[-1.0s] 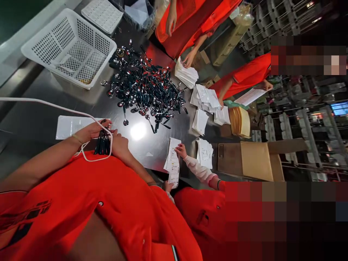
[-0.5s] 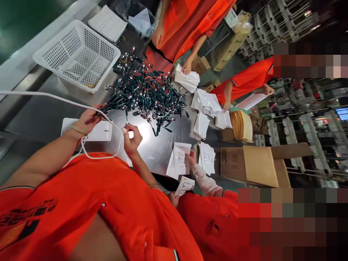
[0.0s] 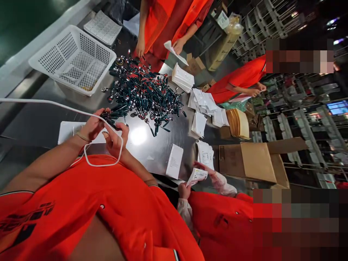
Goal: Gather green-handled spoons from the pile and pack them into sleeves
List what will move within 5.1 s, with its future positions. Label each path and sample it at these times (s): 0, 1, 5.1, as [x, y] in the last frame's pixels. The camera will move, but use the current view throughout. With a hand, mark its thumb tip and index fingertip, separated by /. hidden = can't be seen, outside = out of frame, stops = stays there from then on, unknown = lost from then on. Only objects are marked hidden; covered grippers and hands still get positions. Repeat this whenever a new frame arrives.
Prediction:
bunch of green-handled spoons: [109, 118] [113, 117] [117, 129]
white packaging sleeve: [77, 133] [77, 133] [108, 134]
right hand: [104, 132]/[103, 127] [106, 130]/[114, 118] [119, 133]/[115, 115]

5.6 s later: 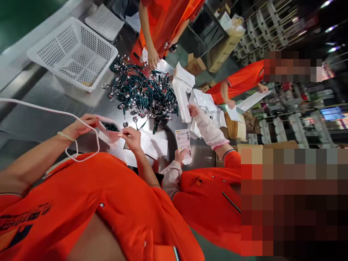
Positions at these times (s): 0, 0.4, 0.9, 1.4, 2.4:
left hand: [106, 119]/[101, 124] [107, 118]/[103, 120] [117, 122]/[114, 123] [112, 125]/[112, 123] [106, 119]/[105, 117]
right hand: [114, 130]/[119, 133] [117, 130]/[124, 135] [113, 121]/[110, 118] [135, 114]/[134, 116] [120, 127]/[118, 127]

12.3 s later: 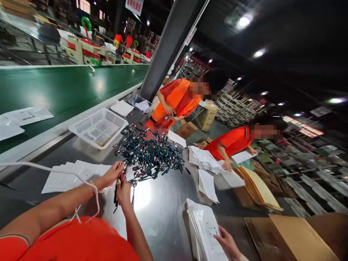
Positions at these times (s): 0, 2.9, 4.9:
bunch of green-handled spoons: [119, 186] [108, 183] [103, 192]
left hand: [128, 165]/[123, 165] [114, 161]/[114, 168] [113, 167]/[110, 172]
right hand: [115, 181]/[115, 177] [107, 194]/[107, 193] unknown

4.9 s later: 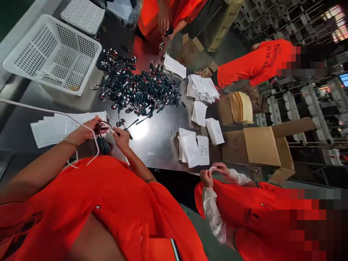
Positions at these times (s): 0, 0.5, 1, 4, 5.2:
bunch of green-handled spoons: [102, 138] [104, 142] [103, 145] [106, 122] [96, 136]
left hand: [102, 115]/[101, 120] [103, 128]/[104, 123] [106, 126]/[106, 126] [95, 105]/[95, 108] [95, 111]/[95, 117]

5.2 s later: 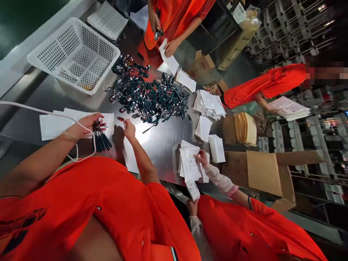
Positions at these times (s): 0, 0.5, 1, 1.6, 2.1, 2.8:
bunch of green-handled spoons: [101, 136] [109, 137] [107, 139] [122, 132] [114, 135] [120, 136]
left hand: [104, 112]/[102, 117] [113, 114]/[113, 120] [115, 119]/[110, 118] [106, 125]/[102, 122] [105, 128]/[104, 129] [115, 128]/[112, 124]
right hand: [123, 125]/[121, 125] [108, 128]/[112, 131] [102, 139]/[100, 143] [115, 141]/[119, 137] [113, 142]/[115, 139] [124, 135]/[121, 134]

